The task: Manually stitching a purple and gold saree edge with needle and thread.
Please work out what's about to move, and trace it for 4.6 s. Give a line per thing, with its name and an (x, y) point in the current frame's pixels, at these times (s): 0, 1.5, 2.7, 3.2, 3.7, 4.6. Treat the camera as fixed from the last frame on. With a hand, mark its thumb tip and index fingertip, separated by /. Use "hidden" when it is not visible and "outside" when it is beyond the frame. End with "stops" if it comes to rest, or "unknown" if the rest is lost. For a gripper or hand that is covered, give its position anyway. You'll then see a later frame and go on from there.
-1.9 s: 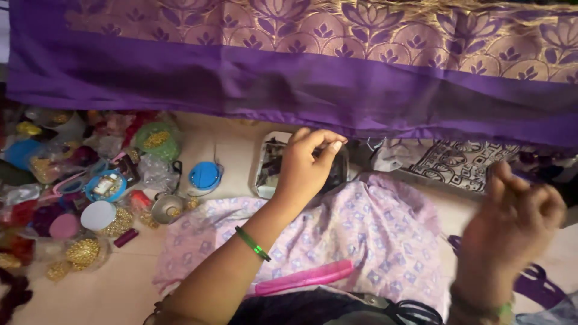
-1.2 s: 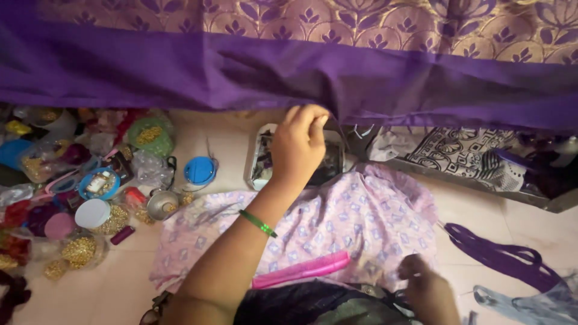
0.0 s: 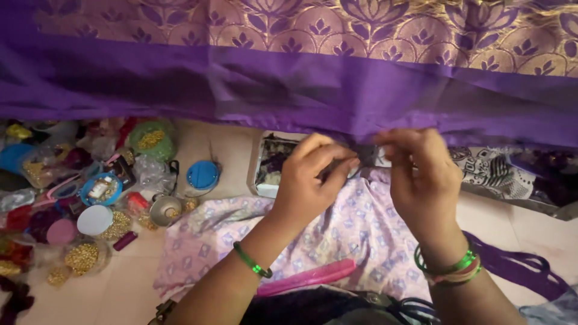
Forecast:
needle with purple thread: (372, 144) (359, 161) (348, 154) (346, 150) (349, 165) (349, 184)
left hand: (354, 160)/(349, 155) (337, 159)/(333, 162) (343, 158)/(339, 156) (345, 158)/(340, 152) (342, 164)/(339, 162) (333, 153)/(332, 155)
right hand: (387, 146)/(383, 134) (375, 161)/(372, 158) (354, 150)/(359, 137) (359, 154)/(355, 145) (353, 168)/(357, 162) (367, 190)/(363, 183)

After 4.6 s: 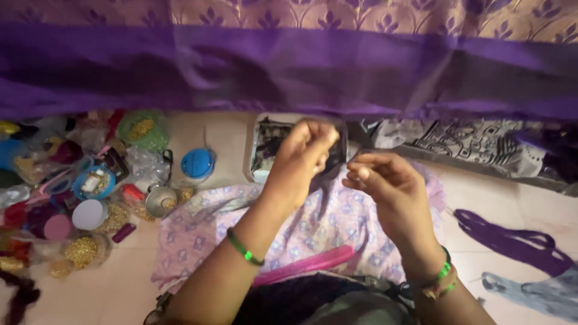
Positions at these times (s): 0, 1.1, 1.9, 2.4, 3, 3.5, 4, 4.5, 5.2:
black-handled scissors: (385, 288) (448, 300) (426, 251) (383, 241) stops
needle with purple thread: (349, 164) (344, 123) (326, 143) (388, 220) (348, 223) (447, 189) (357, 146) (347, 148) (353, 134)
left hand: (331, 132)/(331, 134) (343, 127)/(338, 130) (328, 140)/(324, 142) (378, 232)/(376, 231) (343, 207)/(343, 207) (313, 135)/(309, 129) (341, 139)/(335, 152) (339, 144)/(341, 154) (334, 139)/(336, 152)
right hand: (368, 171)/(364, 164) (448, 319)/(444, 304) (420, 269)/(429, 260) (446, 186)/(435, 182) (361, 234)/(353, 223) (469, 206)/(463, 204) (372, 148)/(369, 146) (347, 149)/(345, 146) (358, 149)/(356, 140)

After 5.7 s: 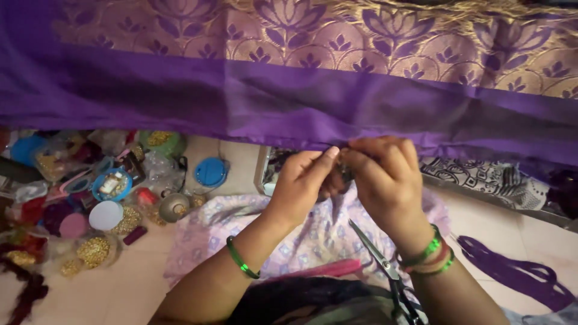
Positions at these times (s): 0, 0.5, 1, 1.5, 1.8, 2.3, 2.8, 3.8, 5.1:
needle with purple thread: (346, 149) (369, 213) (381, 254) (376, 256) (383, 244) (355, 172) (340, 158) (353, 163) (366, 162)
left hand: (334, 153)/(343, 172) (325, 164)/(335, 161) (355, 162)/(355, 158) (356, 159)/(355, 158) (349, 157)/(353, 165) (345, 168)/(349, 168) (342, 166)/(344, 163) (344, 167)/(346, 165) (337, 165)/(340, 162)
right hand: (357, 157)/(350, 151) (370, 221)/(372, 216) (389, 269)/(388, 262) (384, 276)/(380, 270) (396, 256)/(391, 246) (367, 164)/(368, 165) (355, 166)/(342, 156) (358, 165)/(366, 150) (379, 173)/(382, 157)

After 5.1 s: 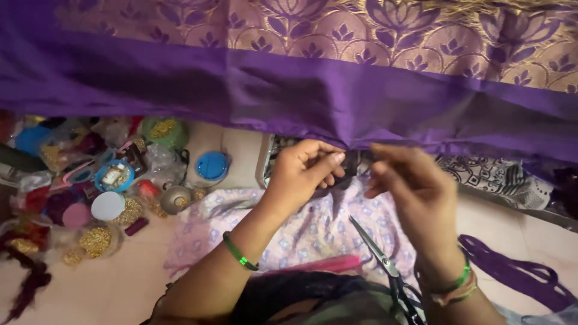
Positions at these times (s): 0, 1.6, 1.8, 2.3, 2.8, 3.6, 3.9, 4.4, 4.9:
needle with purple thread: (368, 153) hidden (563, 246) (360, 248) (348, 159) (369, 160) (360, 156) (348, 152) (343, 152)
left hand: (339, 156)/(342, 154) (343, 158)/(342, 154) (339, 153)/(341, 147) (334, 143)/(339, 146) (338, 164)/(343, 165) (351, 170)/(350, 162) (350, 165)/(345, 161) (343, 156)/(338, 155) (341, 157)/(335, 153)

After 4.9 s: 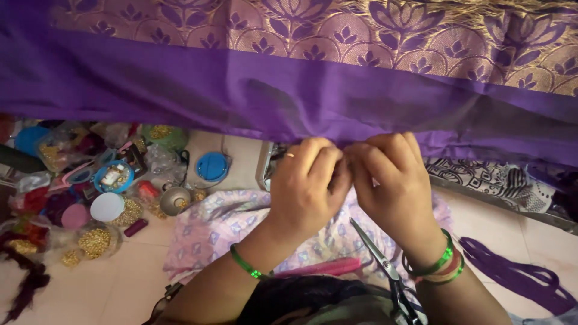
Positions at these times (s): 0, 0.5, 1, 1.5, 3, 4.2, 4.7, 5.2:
needle with purple thread: (346, 152) (355, 171) (357, 169) (357, 166) (359, 177) (347, 162) (353, 167) (356, 173)
left hand: (343, 157)/(338, 153) (349, 175)/(345, 172) (345, 170)/(346, 169) (343, 169)/(340, 171) (350, 183)/(351, 178) (343, 170)/(337, 166) (347, 171)/(344, 164) (336, 167)/(333, 172)
right hand: (360, 158)/(354, 148) (363, 177)/(364, 166) (372, 177)/(371, 170) (374, 176)/(374, 164) (372, 186)/(368, 179) (361, 167)/(353, 158) (357, 172)/(361, 162) (379, 173)/(370, 171)

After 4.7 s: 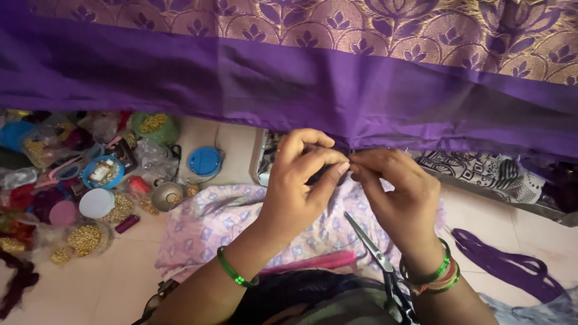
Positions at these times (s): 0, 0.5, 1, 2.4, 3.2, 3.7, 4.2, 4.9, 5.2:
black-handled scissors: (385, 264) (385, 264) (385, 264) (385, 221) (391, 299) stops
needle with purple thread: (350, 162) (353, 167) (377, 225) (332, 150) (393, 217) (440, 162) (356, 136) (361, 134) (369, 140)
left hand: (344, 166)/(341, 159) (333, 162)/(329, 167) (343, 148)/(338, 139) (333, 149)/(327, 148) (392, 230)/(389, 227) (336, 160)/(334, 152) (349, 132)/(342, 149) (352, 136)/(346, 151) (344, 131)/(337, 145)
right hand: (354, 167)/(358, 156) (376, 168)/(367, 166) (380, 235)/(378, 225) (390, 247)/(408, 237) (396, 215)/(374, 204) (455, 169)/(452, 151) (363, 137)/(361, 137) (361, 146)/(362, 139) (378, 148)/(385, 137)

